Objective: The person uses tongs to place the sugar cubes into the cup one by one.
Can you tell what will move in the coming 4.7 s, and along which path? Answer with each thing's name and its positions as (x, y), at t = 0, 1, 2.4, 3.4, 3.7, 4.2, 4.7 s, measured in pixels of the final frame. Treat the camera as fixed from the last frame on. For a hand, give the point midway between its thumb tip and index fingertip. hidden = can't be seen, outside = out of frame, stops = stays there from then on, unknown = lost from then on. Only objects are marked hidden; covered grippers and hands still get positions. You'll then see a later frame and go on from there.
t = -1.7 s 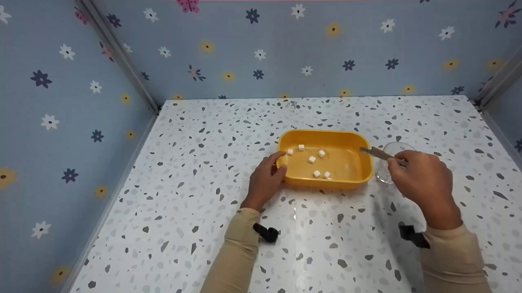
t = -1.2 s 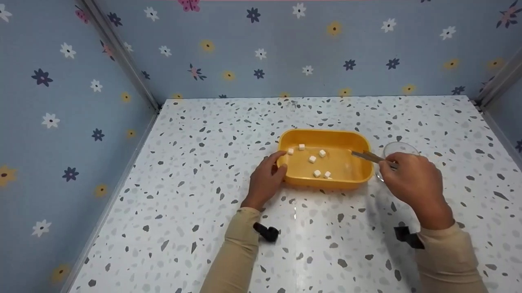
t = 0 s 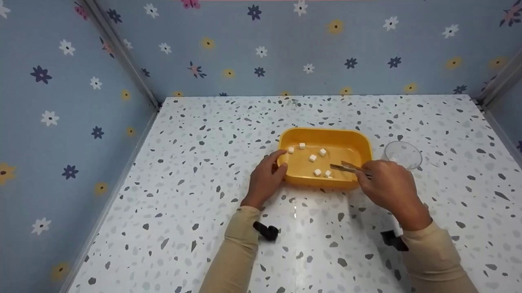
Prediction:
white sugar cube: (328, 173) (328, 173) (332, 170) (333, 167) (335, 165) stops

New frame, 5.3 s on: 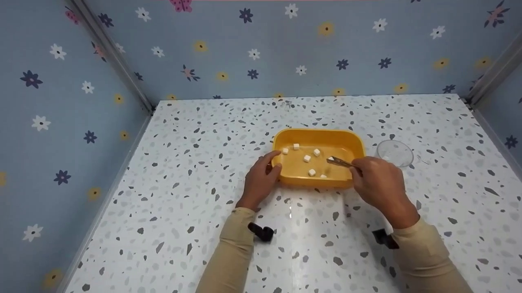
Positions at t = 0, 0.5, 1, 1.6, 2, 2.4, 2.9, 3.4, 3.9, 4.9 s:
metal tongs: (343, 164) (347, 161) (351, 157) (360, 153) (367, 150) (373, 148) (385, 143) (396, 144) (401, 146) (402, 154)
white sugar cube: (330, 159) (334, 155) (338, 153) (346, 147) (354, 144) (360, 142) (372, 136) (383, 137) hidden hidden
right hand: (344, 164) (348, 162) (353, 160) (361, 155) (370, 153) (377, 151) (391, 147) (402, 147) (410, 149) (409, 156)

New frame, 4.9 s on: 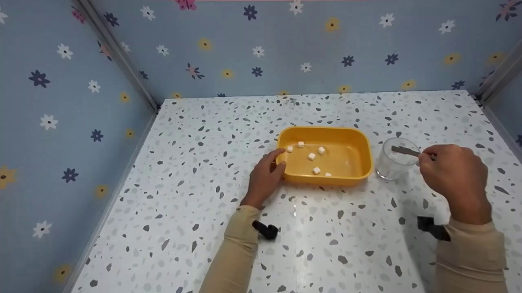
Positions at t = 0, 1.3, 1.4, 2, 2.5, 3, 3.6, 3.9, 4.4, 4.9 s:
metal tongs: (409, 151) (404, 155) (404, 155) (405, 151) (401, 144) (391, 146) (381, 149) (374, 151) (364, 156) (355, 161)
right hand: (416, 153) (412, 160) (414, 161) (414, 157) (408, 147) (397, 147) (385, 150) (379, 151) (368, 156) (356, 161)

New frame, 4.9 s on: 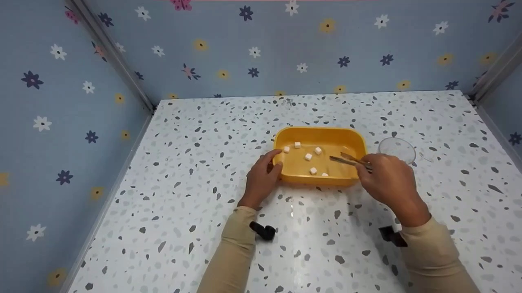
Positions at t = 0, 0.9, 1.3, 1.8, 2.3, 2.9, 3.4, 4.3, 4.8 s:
metal tongs: (351, 161) (334, 169) stops
right hand: (352, 161) (337, 172) (335, 173) (335, 174) (332, 174) (335, 171) stops

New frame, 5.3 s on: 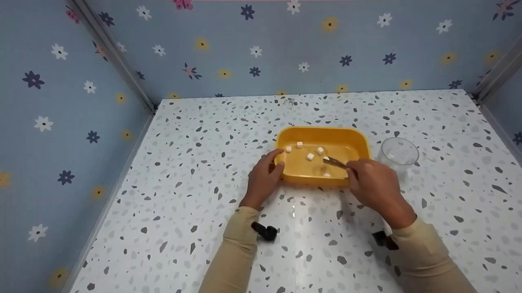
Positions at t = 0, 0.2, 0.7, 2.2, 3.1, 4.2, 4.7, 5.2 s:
metal tongs: (338, 164) (340, 162) (342, 161) (349, 157) (350, 157) (350, 158) (348, 158) (354, 155)
white sugar cube: (326, 159) (328, 157) (331, 155) (336, 151) (337, 151) (337, 151) (335, 152) (341, 149)
right hand: (340, 166) (343, 164) (345, 163) (353, 159) (352, 158) (354, 159) (351, 160) (359, 155)

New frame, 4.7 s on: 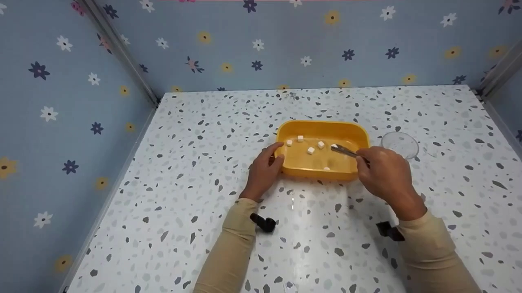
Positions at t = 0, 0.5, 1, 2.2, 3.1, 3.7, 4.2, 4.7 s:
metal tongs: (347, 151) (353, 148) (360, 145) (412, 141) (406, 146) stops
white sugar cube: (334, 146) (340, 142) (346, 139) hidden hidden hidden hidden hidden
right hand: (350, 153) (358, 149) (364, 147) (419, 142) (414, 146) stops

